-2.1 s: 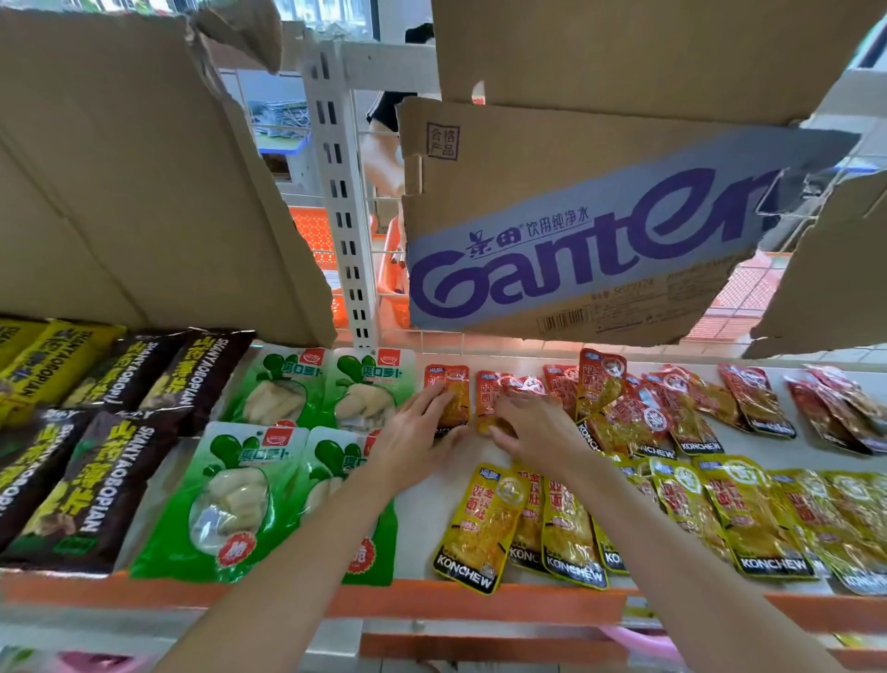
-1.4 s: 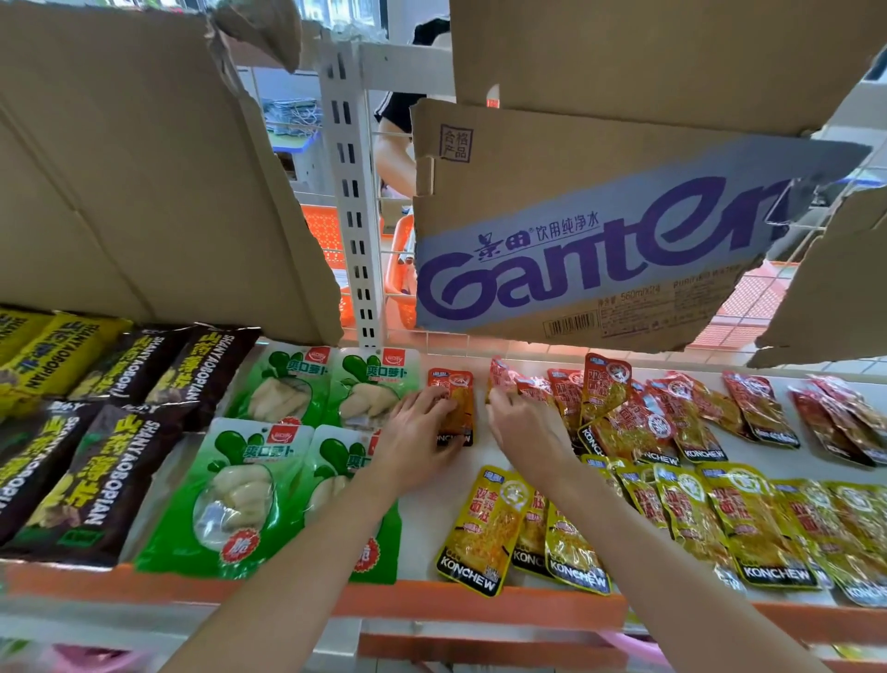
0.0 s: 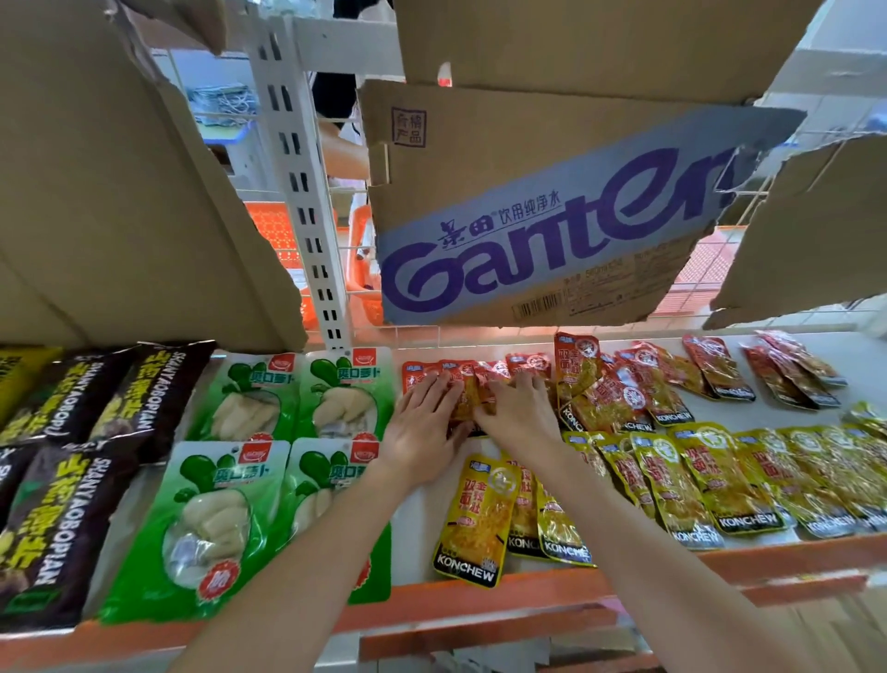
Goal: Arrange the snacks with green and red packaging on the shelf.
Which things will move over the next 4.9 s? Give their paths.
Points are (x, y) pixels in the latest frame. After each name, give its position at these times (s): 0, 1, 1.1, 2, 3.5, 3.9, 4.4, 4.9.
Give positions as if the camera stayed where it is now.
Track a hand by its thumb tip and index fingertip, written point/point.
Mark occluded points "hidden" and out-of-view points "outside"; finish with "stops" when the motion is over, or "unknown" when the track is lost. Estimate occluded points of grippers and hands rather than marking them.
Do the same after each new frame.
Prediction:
red Konchew snack packet: (434, 375) (457, 394) stops
red Konchew snack packet: (464, 389) (474, 368) (474, 369) (496, 388) stops
red Konchew snack packet: (575, 372) (575, 372) (575, 372) (565, 348) (559, 385) (561, 380) hidden hidden
red Konchew snack packet: hidden hidden hidden (667, 394) (650, 411) (646, 404) (616, 382) (605, 383)
left hand: (468, 415)/(457, 372) (518, 405)/(500, 362) (519, 406)/(500, 363) (552, 406)/(536, 361) (581, 411)/(564, 362) stops
right hand: (480, 401)/(494, 381) (511, 417)/(522, 377) (521, 417)/(523, 379) (563, 376)/(587, 336) (650, 411)/(647, 379) (642, 410)/(642, 375) (608, 371)/(617, 335) (628, 395)/(598, 363)

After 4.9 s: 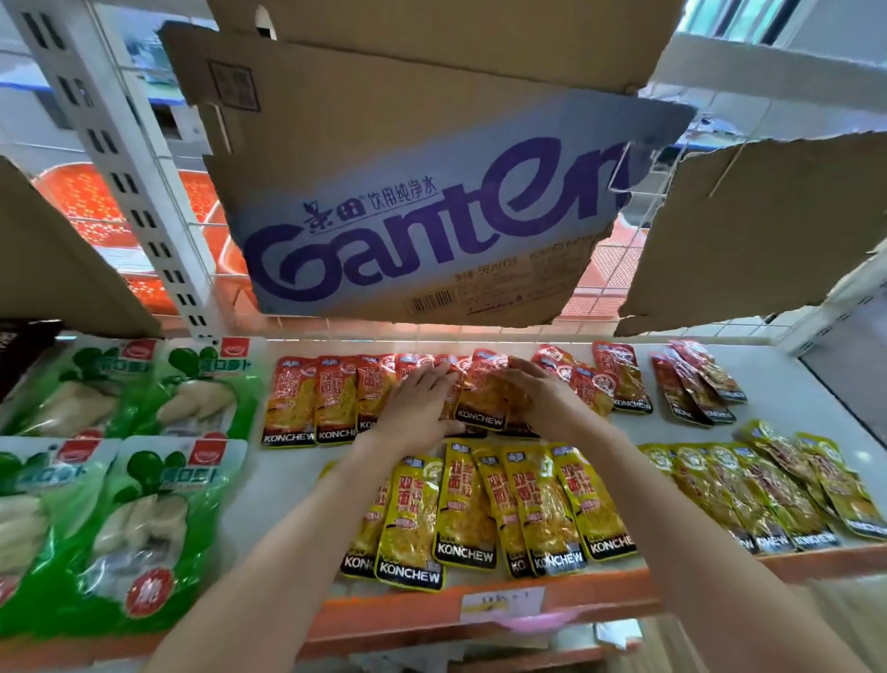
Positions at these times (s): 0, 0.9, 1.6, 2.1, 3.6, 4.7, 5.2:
red Konchew snack packet: (482, 390) (502, 389) hidden hidden hidden hidden hidden
red Konchew snack packet: (622, 377) (622, 377) (622, 377) (622, 377) (622, 377) (622, 377) (589, 350)
left hand: (465, 419)/(456, 365) (506, 415)/(486, 355) (490, 411)/(472, 359) (493, 406)/(470, 360) (525, 419)/(514, 360) (543, 403)/(528, 351) (561, 429)/(549, 369)
right hand: (517, 402)/(492, 367) (498, 403)/(496, 360) (540, 401)/(523, 362) (510, 399)/(542, 356) (558, 380)/(556, 344) (565, 410)/(592, 378) (604, 344)/(608, 349)

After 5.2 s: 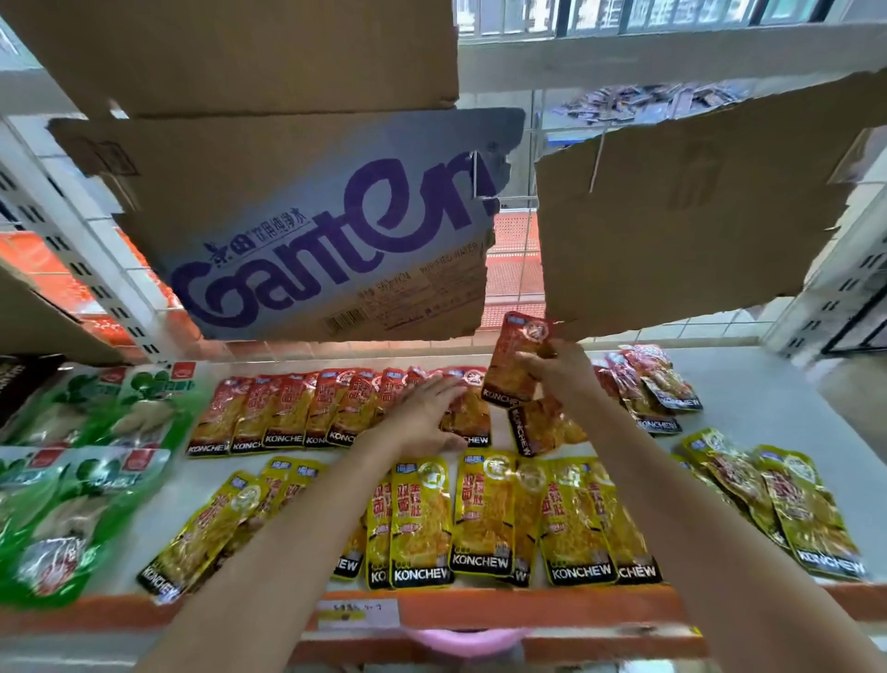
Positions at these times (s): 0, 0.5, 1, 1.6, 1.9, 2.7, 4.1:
red Konchew snack packet: (514, 359) (558, 367) (549, 362) (549, 362) (552, 367) (561, 381) (576, 407)
red Konchew snack packet: (543, 427) (543, 427) (554, 411) (564, 389) (557, 393) (521, 404) hidden
left hand: (468, 441)/(467, 380) (471, 429)/(472, 377) (502, 432)/(498, 374) (503, 428)/(496, 369) (532, 380)/(532, 371) (541, 418)/(530, 366) (576, 428)/(562, 380)
right hand: (513, 352)/(522, 357) (546, 379)/(554, 383) (565, 415)/(566, 403) (562, 408)/(563, 381) (561, 348)/(557, 341) (555, 369)/(580, 360) (630, 400)/(639, 382)

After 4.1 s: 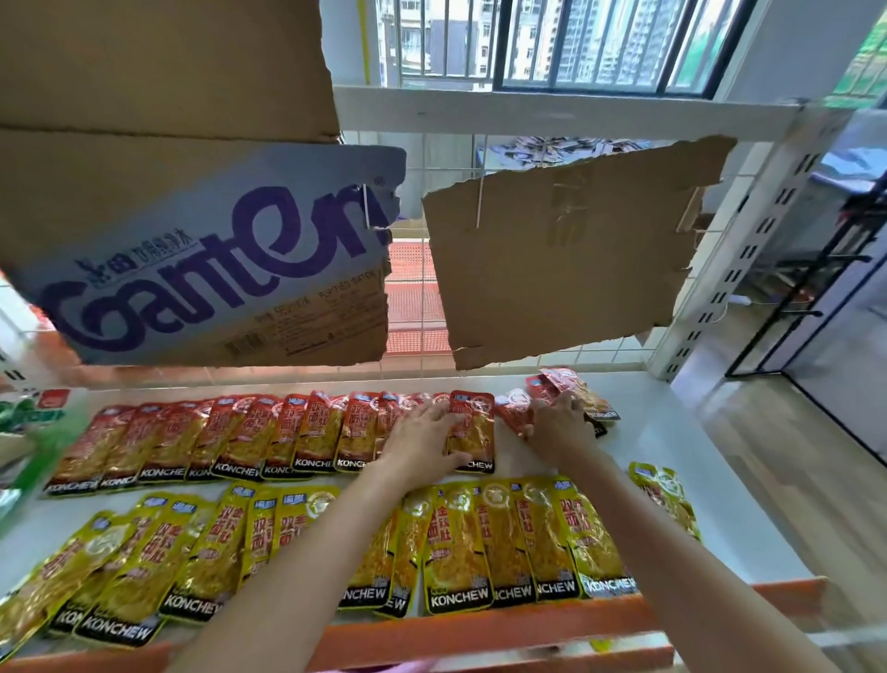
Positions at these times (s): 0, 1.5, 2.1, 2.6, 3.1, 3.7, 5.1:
red Konchew snack packet: (516, 412) (509, 435) (511, 433) (512, 435) hidden hidden (495, 436)
red Konchew snack packet: (543, 390) hidden (544, 400) (541, 407) (541, 428) (543, 431) (528, 433)
red Konchew snack packet: (582, 395) (582, 395) (582, 395) (582, 395) (582, 395) (574, 390) (568, 433)
left hand: (471, 452)/(463, 404) (511, 459)/(505, 409) (510, 448)/(503, 407) (508, 450)/(503, 406) (510, 450)/(503, 407) (544, 454)/(536, 402) (326, 528)/(324, 514)
right hand: (525, 422)/(536, 405) (540, 410)/(531, 403) (562, 400)/(560, 396) (541, 423)/(562, 389) (542, 422)/(549, 409) (592, 394)/(599, 383) (389, 506)/(371, 493)

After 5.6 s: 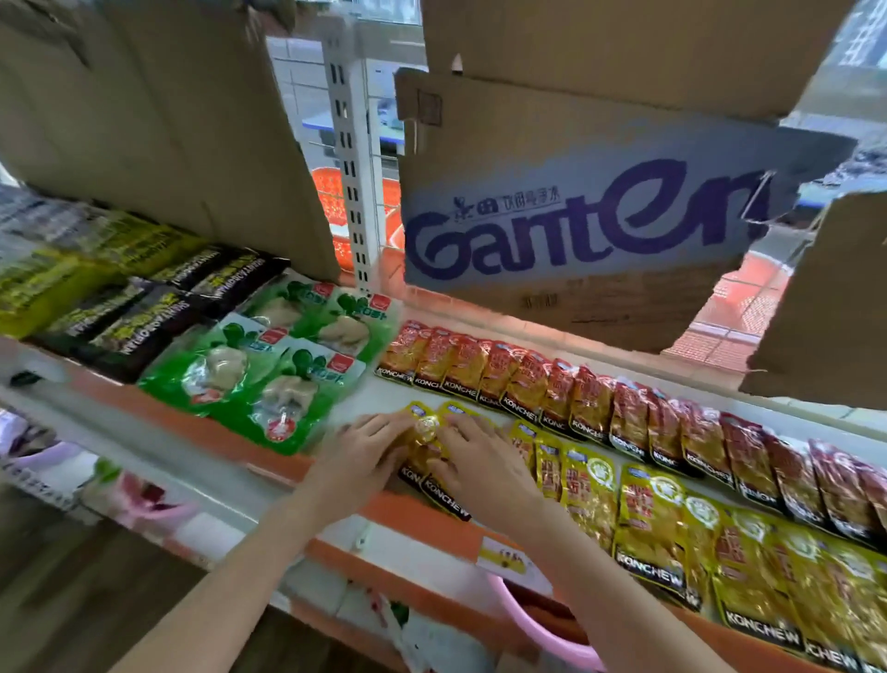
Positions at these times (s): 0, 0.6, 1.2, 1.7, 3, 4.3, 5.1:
yellow-green Konchew snack packet: (423, 437) (397, 430) (392, 430) (386, 413) (366, 425) stops
yellow-green Konchew snack packet: hidden (445, 463) (418, 432) (407, 443) (392, 414) (401, 434) (401, 434)
yellow-green Konchew snack packet: (474, 475) (474, 475) (474, 475) (474, 475) (412, 447) (420, 422) (435, 434)
yellow-green Konchew snack packet: (511, 477) (511, 477) (511, 477) hidden (459, 467) (445, 460) (444, 442)
yellow-green Konchew snack packet: hidden hidden hidden hidden hidden (531, 486) (488, 470)
left hand: (401, 446)/(413, 427) (380, 433)/(388, 421) (386, 440)/(387, 403) (367, 428)/(386, 402) (409, 460)/(422, 417) (438, 457)/(442, 432) (464, 486)/(479, 431)
right hand: (429, 456)/(436, 431) (431, 432)/(460, 408) (409, 426)/(429, 380) (399, 433)/(431, 390) (439, 444)/(462, 415) (536, 463)/(548, 463) (474, 460)/(511, 447)

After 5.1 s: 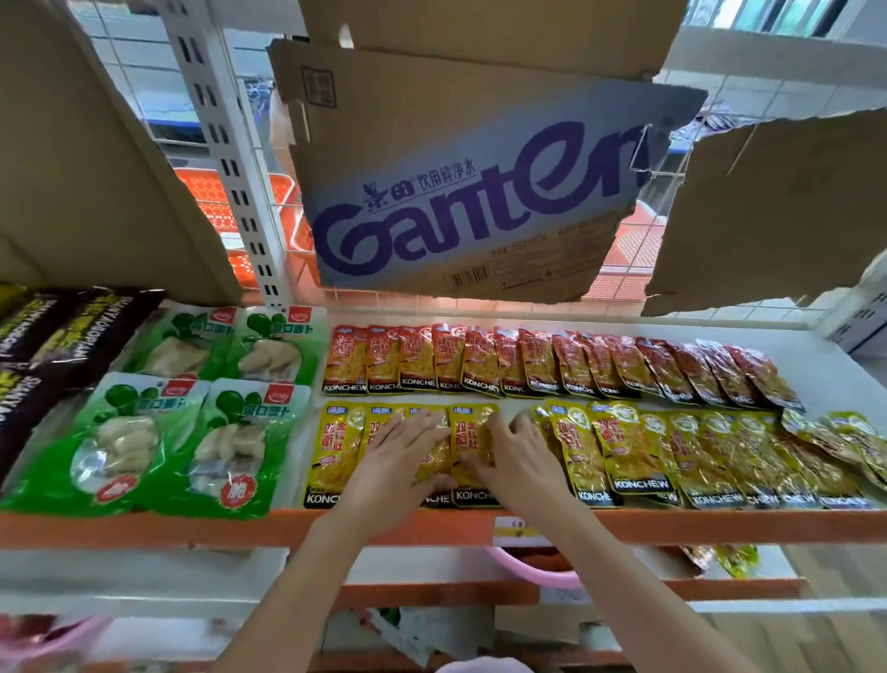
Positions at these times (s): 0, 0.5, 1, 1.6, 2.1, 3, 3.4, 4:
yellow-green Konchew snack packet: (427, 441) hidden hidden hidden hidden (469, 456) stops
yellow-green Konchew snack packet: (473, 452) (487, 453) (475, 450) hidden hidden (559, 438) stops
yellow-green Konchew snack packet: (543, 430) (557, 423) (519, 443) (531, 441) (529, 453) (552, 426) hidden hidden
yellow-green Konchew snack packet: (579, 452) (583, 430) (550, 433) (548, 453) (555, 457) (579, 455) (580, 454) hidden
yellow-green Konchew snack packet: (629, 448) (629, 448) (629, 448) (629, 448) (629, 448) (608, 445) (591, 443) (583, 458)
left hand: (465, 478)/(455, 419) (507, 475)/(485, 407) (494, 466)/(484, 406) (530, 462)/(522, 409) (520, 459)/(522, 415) (592, 467)/(575, 410) (587, 467)/(577, 411) (601, 444)/(584, 404)
right hand: (458, 448)/(486, 423) (532, 460)/(534, 416) (506, 474)/(502, 424) (544, 478)/(536, 426) (540, 483)/(530, 426) (608, 466)/(613, 419) (592, 473)/(602, 418) (629, 440)/(623, 405)

